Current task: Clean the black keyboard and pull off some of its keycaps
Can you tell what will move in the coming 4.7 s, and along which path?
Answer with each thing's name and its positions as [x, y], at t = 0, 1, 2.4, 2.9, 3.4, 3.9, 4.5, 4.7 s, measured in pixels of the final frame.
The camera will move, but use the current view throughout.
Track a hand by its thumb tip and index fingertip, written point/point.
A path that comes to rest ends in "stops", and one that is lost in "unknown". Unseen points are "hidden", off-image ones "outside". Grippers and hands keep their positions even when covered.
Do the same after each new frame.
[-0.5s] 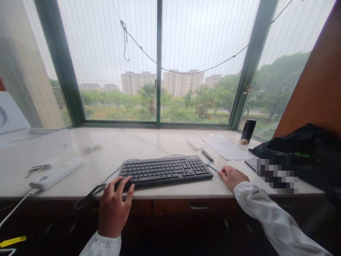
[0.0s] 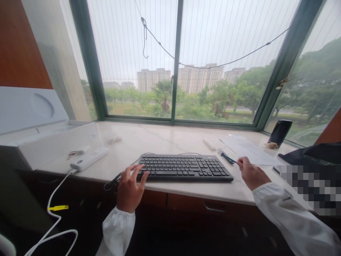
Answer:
small blue cleaning brush: [229, 157] [144, 149] [161, 151] [163, 152] [173, 152] [184, 152] [204, 152] [209, 152]
left hand: [147, 173]/[144, 166] [142, 166]/[145, 165] stops
right hand: [237, 162]/[238, 164] [144, 141]/[145, 143] [162, 145]/[163, 148] [164, 145]/[164, 148] [173, 145]/[173, 148] [184, 146]/[185, 149] [204, 146]/[204, 148] [209, 146]/[209, 149]

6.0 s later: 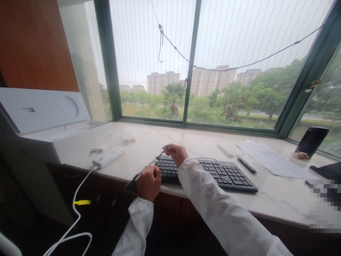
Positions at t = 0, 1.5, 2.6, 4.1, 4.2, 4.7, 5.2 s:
small blue cleaning brush: [161, 153] [175, 157] [195, 159] [237, 163] [239, 163] [247, 163] [237, 155]
right hand: [164, 149]/[162, 149] [178, 151]/[176, 154] [198, 153]/[197, 156] [243, 158]/[239, 159] [245, 159]/[242, 160] [255, 158]/[251, 159] [244, 151]/[241, 151]

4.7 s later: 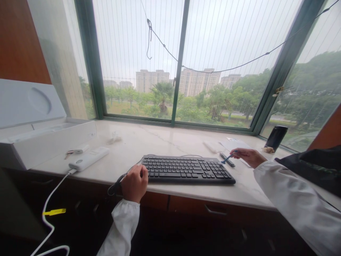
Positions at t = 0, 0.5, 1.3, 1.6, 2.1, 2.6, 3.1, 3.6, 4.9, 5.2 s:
small blue cleaning brush: [228, 158] [219, 151] [147, 155] [148, 158] [154, 159] [163, 159] [174, 160] [188, 160] [211, 160] [214, 161]
right hand: [233, 154]/[230, 155] [225, 147]/[222, 147] [152, 151]/[148, 152] [152, 152]/[150, 155] [159, 154]/[156, 156] [168, 153]/[164, 156] [178, 154]/[176, 157] [192, 154]/[190, 157] [215, 155]/[214, 156] [219, 155]/[217, 156]

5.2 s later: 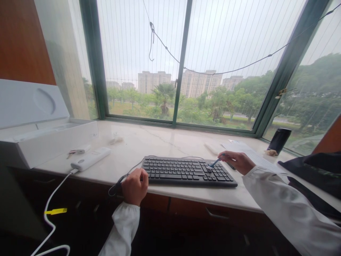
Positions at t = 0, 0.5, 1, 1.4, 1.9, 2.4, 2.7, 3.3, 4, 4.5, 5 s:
small blue cleaning brush: [215, 163] [222, 163] [231, 162] [201, 154] [153, 160] [152, 163] [155, 163] [166, 164] [184, 164] [199, 166] [214, 168]
right hand: [220, 158]/[219, 159] [228, 159]/[225, 159] [237, 157]/[235, 158] [205, 151]/[203, 152] [159, 154]/[155, 155] [156, 157]/[153, 159] [160, 158]/[157, 160] [171, 158]/[168, 161] [189, 159]/[187, 162] [205, 161]/[202, 163] [220, 162]/[218, 164]

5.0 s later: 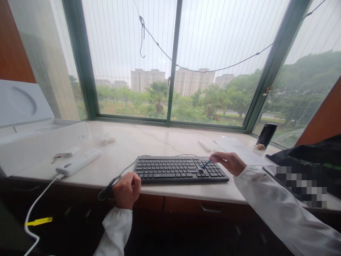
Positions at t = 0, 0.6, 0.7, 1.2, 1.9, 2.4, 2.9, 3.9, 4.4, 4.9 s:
small blue cleaning brush: [206, 164] [221, 164] [224, 163] [230, 158] [160, 161] [141, 165] [145, 168] [165, 166] [178, 166] [193, 167]
right hand: [212, 158]/[211, 161] [227, 157]/[224, 159] [230, 157]/[227, 159] [237, 154]/[233, 153] [167, 154]/[165, 156] [146, 159]/[142, 161] [152, 160]/[147, 163] [169, 161]/[167, 163] [183, 160]/[180, 162] [198, 161]/[195, 163]

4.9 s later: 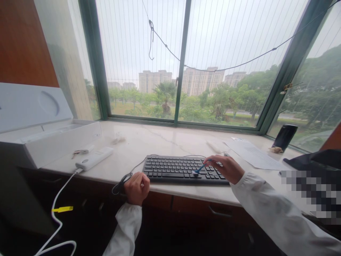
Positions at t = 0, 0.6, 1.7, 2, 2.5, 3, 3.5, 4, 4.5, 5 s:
small blue cleaning brush: [202, 167] [222, 168] [223, 161] [182, 163] [154, 172] [156, 176] [171, 178] [188, 179] [219, 182] [259, 186]
right hand: [207, 161]/[204, 164] [228, 163]/[225, 164] [233, 157]/[230, 156] [190, 157]/[187, 158] [160, 167]/[160, 170] [165, 174]/[165, 178] [179, 174]/[182, 181] [196, 177]/[200, 184] [229, 182]/[233, 188] [266, 187]/[275, 196]

